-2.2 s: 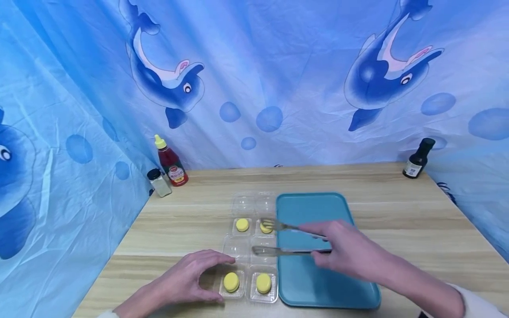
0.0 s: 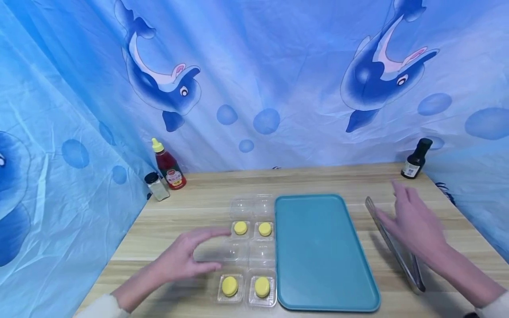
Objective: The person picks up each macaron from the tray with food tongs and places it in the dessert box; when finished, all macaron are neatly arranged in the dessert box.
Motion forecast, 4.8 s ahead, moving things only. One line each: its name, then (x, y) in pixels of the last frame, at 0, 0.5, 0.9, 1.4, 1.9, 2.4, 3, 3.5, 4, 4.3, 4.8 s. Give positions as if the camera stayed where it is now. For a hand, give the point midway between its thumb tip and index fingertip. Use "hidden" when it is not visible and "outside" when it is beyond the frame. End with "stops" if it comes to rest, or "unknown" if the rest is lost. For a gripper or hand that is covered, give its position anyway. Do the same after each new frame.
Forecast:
clear plastic lid: (264, 207) (264, 207) (264, 207) (264, 205) (264, 204) (265, 195) (264, 194) (265, 198) (266, 200) (261, 209) (262, 221)
left hand: (221, 252) (235, 186) (250, 195) (252, 201) (252, 202) (253, 194) (253, 193) (253, 198) (254, 201) (253, 212) (253, 222)
right hand: (382, 197) (303, 189) (277, 198) (268, 201) (267, 201) (269, 195) (270, 192) (273, 199) (273, 203) (264, 212) (263, 222)

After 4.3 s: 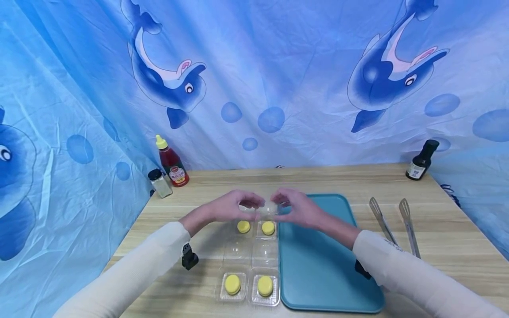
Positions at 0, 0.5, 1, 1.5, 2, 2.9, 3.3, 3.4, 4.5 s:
clear plastic lid: (266, 208) (267, 220) stops
left hand: (258, 211) (256, 221) stops
right hand: (268, 211) (267, 221) stops

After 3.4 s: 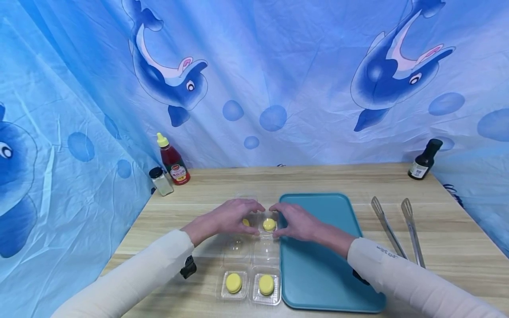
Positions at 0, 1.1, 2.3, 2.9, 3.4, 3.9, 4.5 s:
left hand: (258, 224) (259, 223) (257, 221) (231, 191) (229, 197) (230, 197) (233, 192)
right hand: (267, 224) (268, 224) (266, 222) (258, 200) (250, 198) (247, 197) (246, 190)

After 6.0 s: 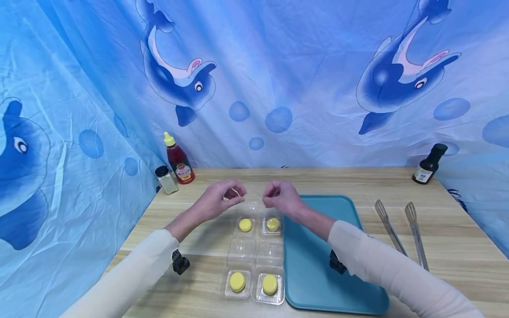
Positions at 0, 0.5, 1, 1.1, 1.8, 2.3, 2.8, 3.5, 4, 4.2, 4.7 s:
clear plastic lid: (253, 202) (253, 204) (250, 205) (249, 205) (244, 209) (246, 219) (245, 222) stops
left hand: (240, 197) (239, 200) (237, 201) (236, 201) (234, 210) (234, 219) (235, 222) (235, 223) (235, 221) (238, 218) (254, 245)
right hand: (259, 202) (260, 208) (255, 207) (254, 207) (243, 209) (243, 220) (242, 224) (242, 225) (246, 220) (255, 221) (274, 246)

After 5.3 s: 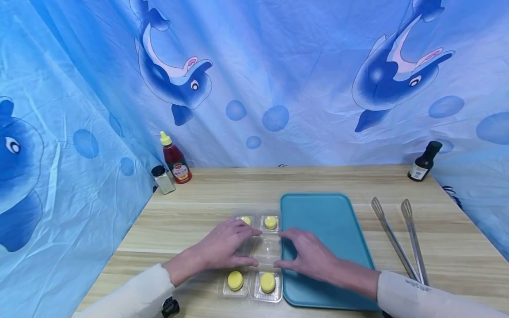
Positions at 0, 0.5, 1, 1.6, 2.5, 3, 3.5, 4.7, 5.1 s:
clear plastic lid: (267, 250) (268, 248) (269, 241) (271, 235) (271, 238) (268, 245) (268, 266) (267, 281) (268, 283)
left hand: (256, 250) (255, 249) (255, 240) (258, 236) (257, 233) (255, 248) (256, 269) (255, 286) (255, 287)
right hand: (272, 251) (273, 250) (274, 241) (277, 231) (284, 242) (270, 249) (270, 269) (268, 284) (269, 287)

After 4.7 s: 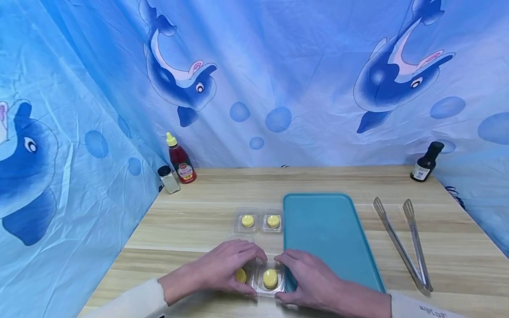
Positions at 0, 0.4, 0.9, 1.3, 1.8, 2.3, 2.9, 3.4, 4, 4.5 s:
clear plastic lid: (242, 239) (242, 239) (242, 239) (242, 239) (242, 239) (242, 239) (240, 244) (237, 239) (242, 228) (249, 226)
left hand: (257, 282) (258, 283) (259, 284) (259, 283) (246, 248) (221, 237) (223, 245) (222, 240) (229, 232) (239, 230)
right hand: (271, 280) (271, 283) (272, 284) (272, 282) (267, 257) (251, 247) (246, 248) (245, 244) (248, 233) (255, 222)

